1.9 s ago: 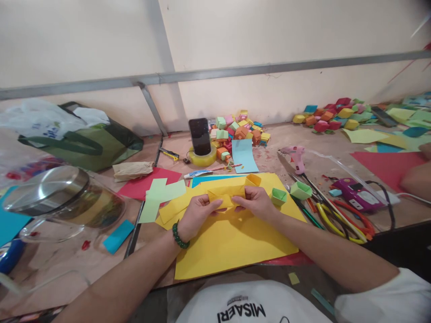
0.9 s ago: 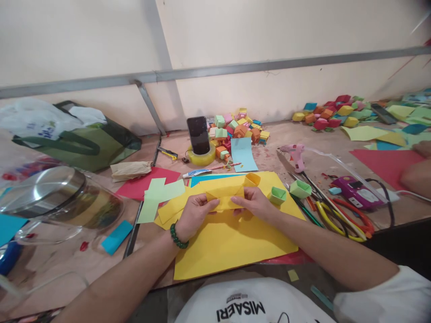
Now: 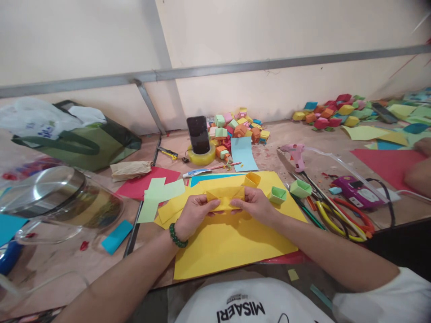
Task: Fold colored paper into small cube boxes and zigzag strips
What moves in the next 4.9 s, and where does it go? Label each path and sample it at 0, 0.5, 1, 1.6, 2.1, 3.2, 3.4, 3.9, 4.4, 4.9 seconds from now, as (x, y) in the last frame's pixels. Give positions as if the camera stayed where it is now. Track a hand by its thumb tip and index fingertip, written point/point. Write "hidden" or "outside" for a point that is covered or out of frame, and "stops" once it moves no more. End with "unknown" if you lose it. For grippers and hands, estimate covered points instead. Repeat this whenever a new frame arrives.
left hand: (225, 201)/(222, 204) (224, 201)/(222, 203) (223, 199)/(220, 205) (222, 199)/(220, 204) (221, 200)/(221, 200) (223, 201)/(219, 205) (220, 197)/(215, 205) (219, 201)/(212, 189) (223, 202)/(221, 206) (215, 198)/(216, 205)
right hand: (229, 203)/(226, 196) (232, 200)/(226, 198) (231, 203)/(229, 203) (231, 201)/(230, 202) (231, 201)/(229, 200) (232, 199)/(229, 198) (232, 197)/(232, 197) (233, 198)/(234, 198) (233, 202)/(224, 196) (237, 209)/(228, 207)

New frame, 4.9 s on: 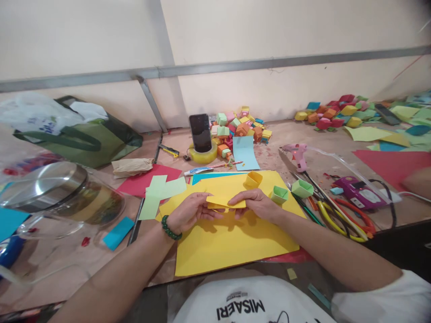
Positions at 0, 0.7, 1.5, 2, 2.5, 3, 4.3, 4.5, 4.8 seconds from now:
small creased yellow paper: (224, 201) (226, 207) (229, 203) (228, 205) (227, 212) (227, 205) (228, 213) stops
left hand: (217, 196)/(218, 203) (225, 209)/(216, 205) (231, 207)/(223, 208) (229, 206)/(225, 214) (228, 204)/(220, 216) (233, 210)/(220, 209) (231, 215)/(220, 221) (233, 215)/(225, 226) (233, 215)/(227, 225)
right hand: (239, 207)/(230, 205) (242, 207)/(233, 209) (231, 208)/(237, 214) (229, 210)/(237, 215) (227, 217)/(239, 221) (231, 203)/(243, 210) (235, 205)/(244, 215) (229, 210)/(238, 211) (230, 206)/(234, 210)

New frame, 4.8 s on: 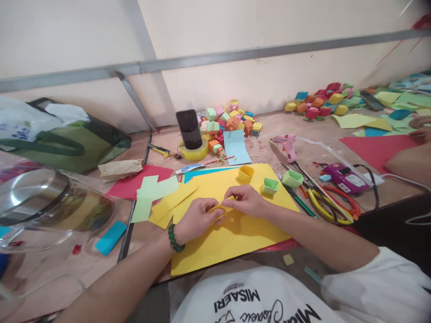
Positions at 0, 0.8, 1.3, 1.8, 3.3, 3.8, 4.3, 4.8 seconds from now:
left hand: (225, 210)/(219, 221) (220, 214)/(219, 207) (221, 212)/(219, 210) (220, 213)/(218, 211) (208, 217)/(210, 221) (204, 218)/(209, 217) (203, 201)/(204, 195) (213, 202)/(205, 180)
right hand: (221, 202)/(227, 205) (232, 199)/(230, 196) (223, 198)/(235, 200) (229, 198)/(237, 199) (233, 196)/(237, 197) (229, 202)/(228, 194) (233, 212)/(222, 203) (215, 205)/(221, 203)

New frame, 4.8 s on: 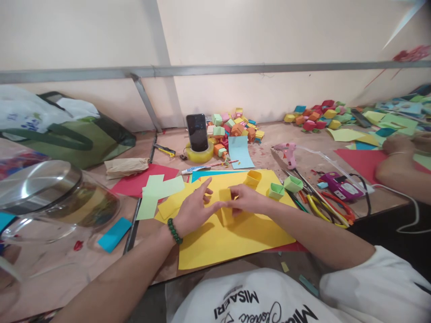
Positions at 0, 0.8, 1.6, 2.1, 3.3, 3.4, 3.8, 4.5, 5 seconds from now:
small creased yellow paper: (226, 205) (216, 194) (216, 192) (216, 193) (215, 197) (215, 197) (214, 194) (212, 191) (214, 197)
left hand: (220, 202)/(212, 180) (212, 205)/(214, 211) (208, 208)/(208, 216) (211, 205)/(211, 200) (214, 192)/(205, 199) (215, 192)/(208, 198) (215, 190)/(209, 196) (221, 196)/(210, 194) (211, 190)/(208, 198)
right hand: (222, 205)/(228, 203) (221, 198)/(227, 188) (226, 195)/(226, 184) (223, 193)/(220, 193) (224, 189)/(220, 184) (224, 187)/(220, 181) (225, 186)/(221, 180) (223, 192)/(219, 184) (227, 187)/(221, 179)

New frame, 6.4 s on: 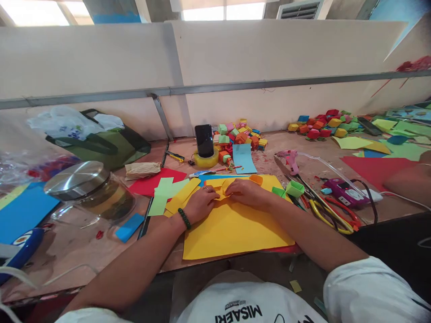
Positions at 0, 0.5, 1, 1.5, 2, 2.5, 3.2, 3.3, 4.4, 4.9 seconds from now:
small creased yellow paper: (221, 192) (219, 189) (219, 189) (218, 189) (217, 189) (218, 188) (226, 206) (222, 209) (216, 190) (219, 192)
left hand: (216, 200)/(221, 201) (213, 195)/(216, 193) (216, 200)/(220, 203) (214, 200)/(218, 205) (201, 205)/(205, 211) (208, 195)/(208, 198) (219, 193)/(222, 195) (220, 191)/(221, 200) (214, 193)/(208, 182) (218, 204)/(219, 200)
right hand: (230, 196)/(226, 198) (228, 191)/(225, 184) (224, 194)/(226, 178) (224, 195)/(226, 175) (236, 193)/(227, 176) (226, 194)/(228, 188) (226, 187)/(218, 191) (226, 188)/(217, 191) (224, 200)/(216, 204) (226, 197)/(223, 200)

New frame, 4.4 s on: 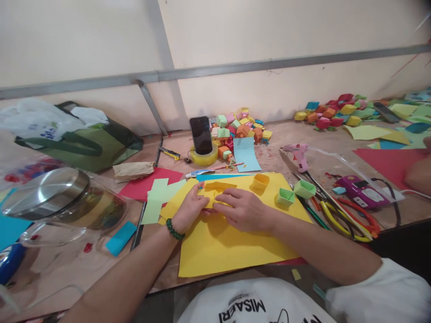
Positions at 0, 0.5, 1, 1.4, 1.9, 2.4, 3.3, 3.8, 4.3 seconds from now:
small creased yellow paper: (215, 195) (219, 196) (220, 192) (222, 191) (222, 191) (215, 189) (219, 199) (215, 193) (229, 219)
left hand: (213, 199)/(207, 184) (218, 210)/(219, 205) (212, 200)/(216, 195) (215, 207)/(219, 210) (210, 212)/(211, 219) (215, 190)/(214, 195) (220, 196)/(220, 193) (209, 189)/(201, 173) (221, 211)/(218, 184)
right hand: (225, 208)/(216, 211) (227, 201)/(224, 204) (228, 196)/(230, 182) (233, 199)/(231, 174) (236, 192)/(233, 186) (227, 195)/(229, 194) (226, 193)/(233, 192) (238, 183)/(244, 188) (229, 210)/(220, 201)

